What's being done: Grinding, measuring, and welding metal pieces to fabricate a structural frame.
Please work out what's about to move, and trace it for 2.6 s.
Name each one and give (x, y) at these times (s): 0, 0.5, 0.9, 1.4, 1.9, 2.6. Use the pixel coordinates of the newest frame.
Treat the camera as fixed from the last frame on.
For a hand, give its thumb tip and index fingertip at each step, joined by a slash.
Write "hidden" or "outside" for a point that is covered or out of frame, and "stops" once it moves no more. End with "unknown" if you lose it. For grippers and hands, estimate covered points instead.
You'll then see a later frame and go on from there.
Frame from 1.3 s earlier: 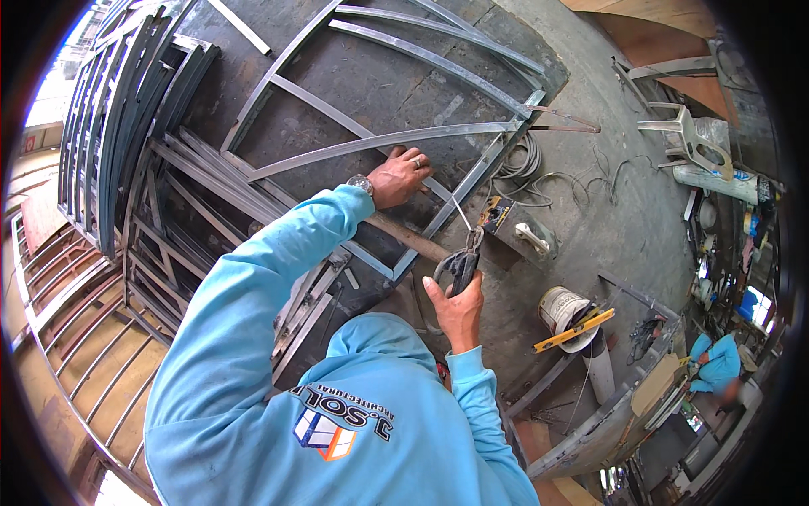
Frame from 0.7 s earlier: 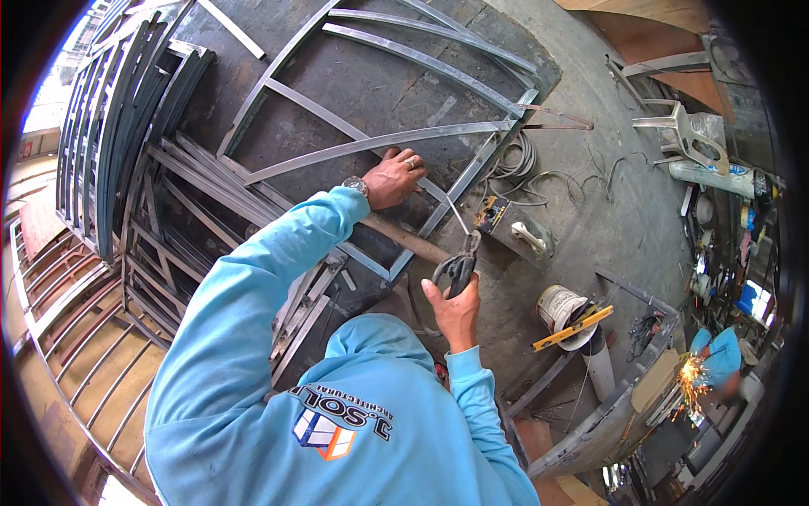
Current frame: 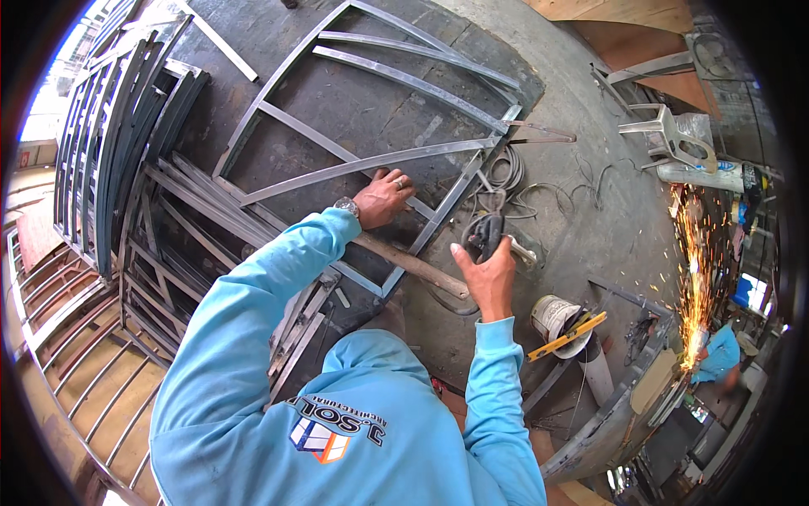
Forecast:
black welding electrode holder with rod: (488, 233) (478, 221) (470, 233) (454, 280) (450, 278) (456, 284)
right hand: (456, 245)/(488, 239) (453, 235)/(487, 228) (446, 250)/(484, 237) (423, 297)/(451, 287) stops

